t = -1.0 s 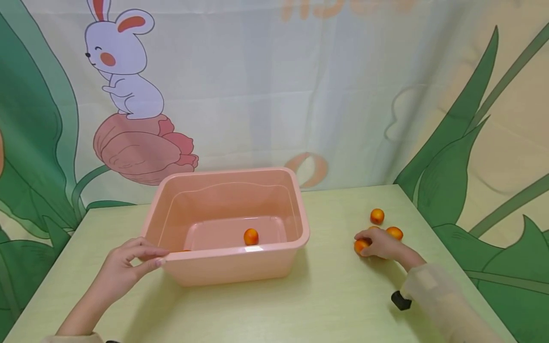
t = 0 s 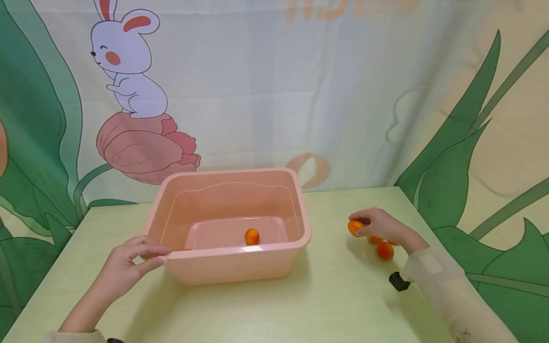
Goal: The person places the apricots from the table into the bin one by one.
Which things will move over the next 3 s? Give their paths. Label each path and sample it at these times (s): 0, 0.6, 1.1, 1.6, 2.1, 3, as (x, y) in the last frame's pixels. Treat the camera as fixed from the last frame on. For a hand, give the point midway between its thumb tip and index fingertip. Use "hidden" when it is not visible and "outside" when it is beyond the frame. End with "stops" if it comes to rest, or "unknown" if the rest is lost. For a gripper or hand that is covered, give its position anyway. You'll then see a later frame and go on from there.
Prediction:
orange-red apricot: (356, 228) (346, 209) (334, 191) (317, 179) (295, 172) (267, 173)
right hand: (346, 222) (337, 205) (326, 190) (311, 179) (290, 173) (266, 174)

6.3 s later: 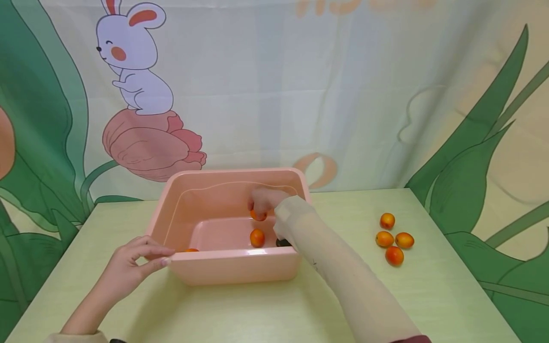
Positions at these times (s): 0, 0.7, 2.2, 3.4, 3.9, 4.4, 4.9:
orange-red apricot: (258, 212) (265, 228) stops
right hand: (261, 210) (259, 206) (254, 197) (319, 184) (337, 187) (354, 196) (364, 202)

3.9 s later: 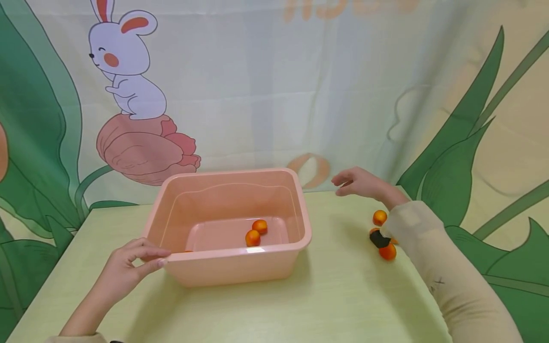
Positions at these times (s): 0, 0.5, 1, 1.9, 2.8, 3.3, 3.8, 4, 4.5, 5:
orange-red apricot: (380, 218) (380, 218) (380, 218) (380, 218) (375, 216) (374, 211) (368, 206) (364, 202) (352, 197) (346, 188)
right hand: (330, 186) (346, 194) (356, 199) (367, 207) (365, 210) (365, 206) (359, 200) (356, 196) (344, 191) (339, 185)

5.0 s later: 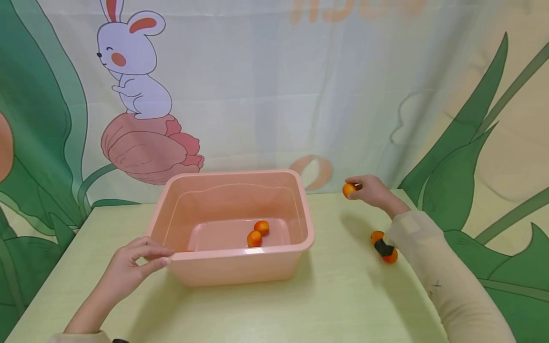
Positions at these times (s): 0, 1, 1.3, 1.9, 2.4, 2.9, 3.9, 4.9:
orange-red apricot: (349, 191) (327, 177) (318, 175) (295, 172) (276, 171) (261, 176) (243, 187) hidden
right hand: (341, 187) (321, 175) (312, 173) (291, 172) (273, 171) (260, 175) (243, 186) unknown

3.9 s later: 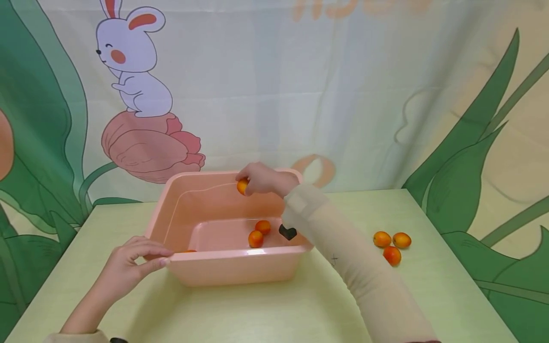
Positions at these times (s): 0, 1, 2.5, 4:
orange-red apricot: (244, 187) hidden (238, 238) (238, 238)

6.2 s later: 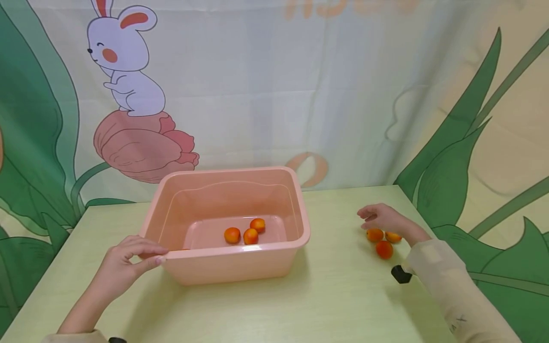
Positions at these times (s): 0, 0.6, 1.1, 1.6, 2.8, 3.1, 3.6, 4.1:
orange-red apricot: (374, 234) (374, 234) (373, 233) (371, 231) (367, 219) (363, 215) (357, 205) (349, 199)
right hand: (352, 216) (358, 221) (360, 226) (359, 227) (356, 212) (352, 210) (347, 202) (339, 196)

